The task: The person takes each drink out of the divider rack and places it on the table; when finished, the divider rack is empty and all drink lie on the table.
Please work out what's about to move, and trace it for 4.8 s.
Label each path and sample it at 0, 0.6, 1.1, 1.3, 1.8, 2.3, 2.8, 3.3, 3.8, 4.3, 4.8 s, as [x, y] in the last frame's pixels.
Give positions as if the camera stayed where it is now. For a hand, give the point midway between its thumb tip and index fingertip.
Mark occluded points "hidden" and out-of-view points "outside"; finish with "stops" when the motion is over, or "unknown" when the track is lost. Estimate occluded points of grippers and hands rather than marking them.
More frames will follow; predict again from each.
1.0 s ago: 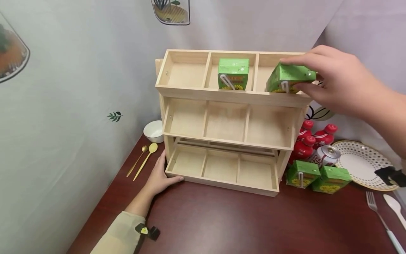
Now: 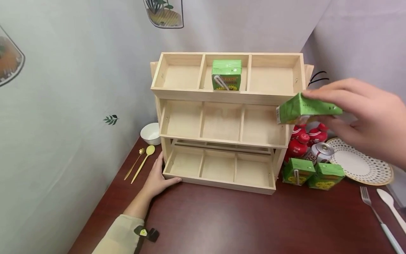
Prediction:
green drink carton: [302, 110] [300, 150] [298, 169] [297, 175] [302, 185] [301, 193] stops

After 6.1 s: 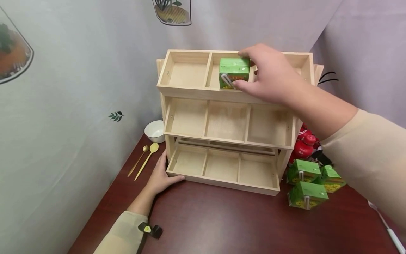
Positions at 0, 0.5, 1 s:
green drink carton: [234, 73] [235, 74] [241, 80]
right hand: [235, 68] [237, 72] [242, 78]

